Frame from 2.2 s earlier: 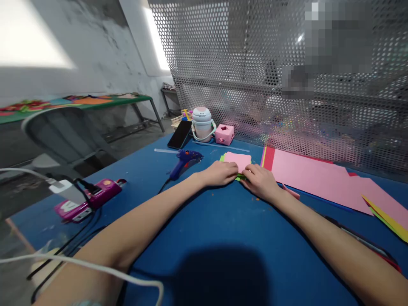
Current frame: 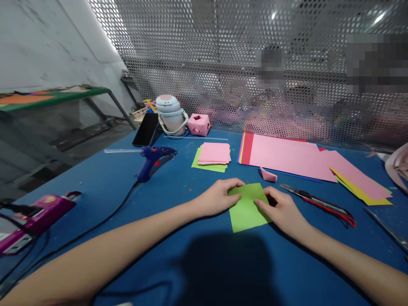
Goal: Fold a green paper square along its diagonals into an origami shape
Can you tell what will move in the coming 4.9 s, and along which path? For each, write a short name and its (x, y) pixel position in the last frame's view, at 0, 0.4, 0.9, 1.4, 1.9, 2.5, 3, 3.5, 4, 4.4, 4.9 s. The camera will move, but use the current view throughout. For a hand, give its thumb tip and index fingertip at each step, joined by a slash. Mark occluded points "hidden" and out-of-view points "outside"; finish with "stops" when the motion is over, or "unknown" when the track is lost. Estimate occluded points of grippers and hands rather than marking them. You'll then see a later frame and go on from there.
green paper square: (249, 207) (257, 198) (255, 190) (253, 202) (249, 207) stops
left hand: (241, 197)/(248, 192) (233, 199)/(251, 180) (243, 185)/(247, 188) (234, 189)/(240, 191) (231, 190)/(239, 196) (234, 196)/(233, 204) (231, 197)/(231, 201) (245, 222)/(239, 225) stops
right hand: (257, 201)/(257, 202) (266, 187)/(269, 173) (280, 187)/(273, 186) (265, 199)/(266, 203) (263, 202)/(249, 198) (268, 203)/(257, 204) (270, 206)/(265, 210) (267, 209)/(265, 213) (267, 211)/(265, 216) (263, 213)/(257, 216) (255, 219)/(254, 224)

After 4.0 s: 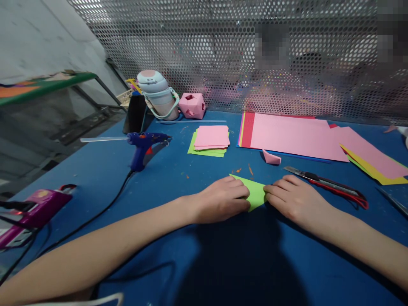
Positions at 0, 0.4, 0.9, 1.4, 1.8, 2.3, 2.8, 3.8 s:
left hand: (248, 206)/(244, 209) (247, 205)/(244, 208) (249, 206)/(244, 210) (248, 207)/(246, 209) (246, 206)/(243, 210) (247, 208)/(246, 211) (264, 257)/(254, 213) (266, 260)/(248, 223)
right hand: (270, 196)/(269, 200) (267, 198)/(260, 201) (258, 204)/(256, 209) (257, 203)/(256, 209) (256, 203)/(256, 209) (255, 202)/(255, 209) (266, 203)/(253, 201) (291, 201)/(269, 194)

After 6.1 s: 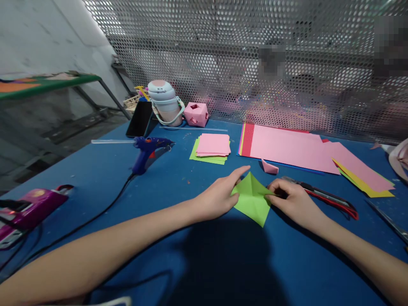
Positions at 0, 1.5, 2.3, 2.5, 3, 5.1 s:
green paper square: (253, 199) (252, 207) (253, 208) (253, 208) (252, 207) (253, 202)
left hand: (234, 193)/(250, 167) (230, 194)/(235, 202) stops
right hand: (267, 193)/(272, 199) (265, 215)/(257, 215) (265, 215)/(259, 218) (266, 216)/(259, 218) (266, 222)/(258, 221) (264, 223)/(248, 209)

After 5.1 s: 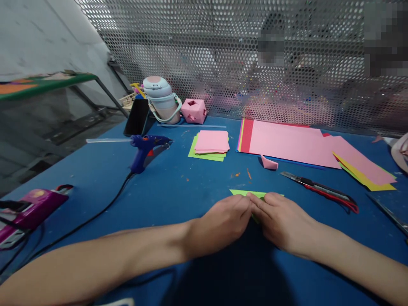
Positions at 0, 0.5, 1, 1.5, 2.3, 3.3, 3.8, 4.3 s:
green paper square: (252, 198) (259, 205) (258, 212) (257, 205) (263, 192) (261, 209) (257, 206) (256, 206)
right hand: (264, 219)/(247, 205) (283, 209)/(278, 193) (266, 208)/(252, 193) (274, 203)/(267, 190) (275, 183)/(282, 164) (269, 193)/(268, 176) (267, 197)/(269, 168) (267, 195)/(267, 179)

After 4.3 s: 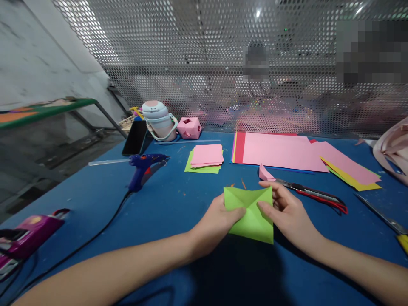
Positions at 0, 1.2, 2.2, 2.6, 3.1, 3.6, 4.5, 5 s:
green paper square: (250, 214) (251, 216) (251, 210) (250, 207) (250, 209) (251, 213) (257, 231) (256, 229)
left hand: (252, 209)/(251, 198) (244, 197)/(239, 192) (248, 203)/(250, 194) (246, 202)/(247, 195) (247, 205)/(246, 194) (247, 204)/(247, 198) (252, 212)/(250, 225) (252, 210)/(248, 222)
right hand: (259, 202)/(258, 187) (262, 208)/(248, 196) (261, 198)/(260, 198) (262, 197)/(265, 198) (262, 198)/(264, 201) (262, 198)/(263, 199) (257, 208)/(262, 216) (255, 204)/(256, 213)

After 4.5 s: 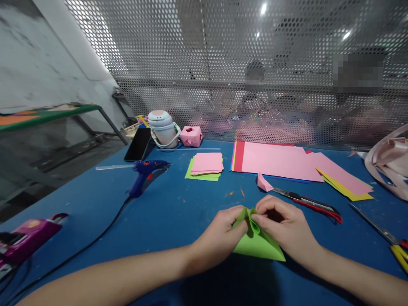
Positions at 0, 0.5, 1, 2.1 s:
left hand: (250, 219)/(248, 232) (250, 217)/(246, 230) (248, 216)/(245, 227) (242, 221)/(255, 223)
right hand: (255, 215)/(259, 223) (253, 211)/(254, 220) (255, 212)/(253, 218) (261, 217)/(246, 221)

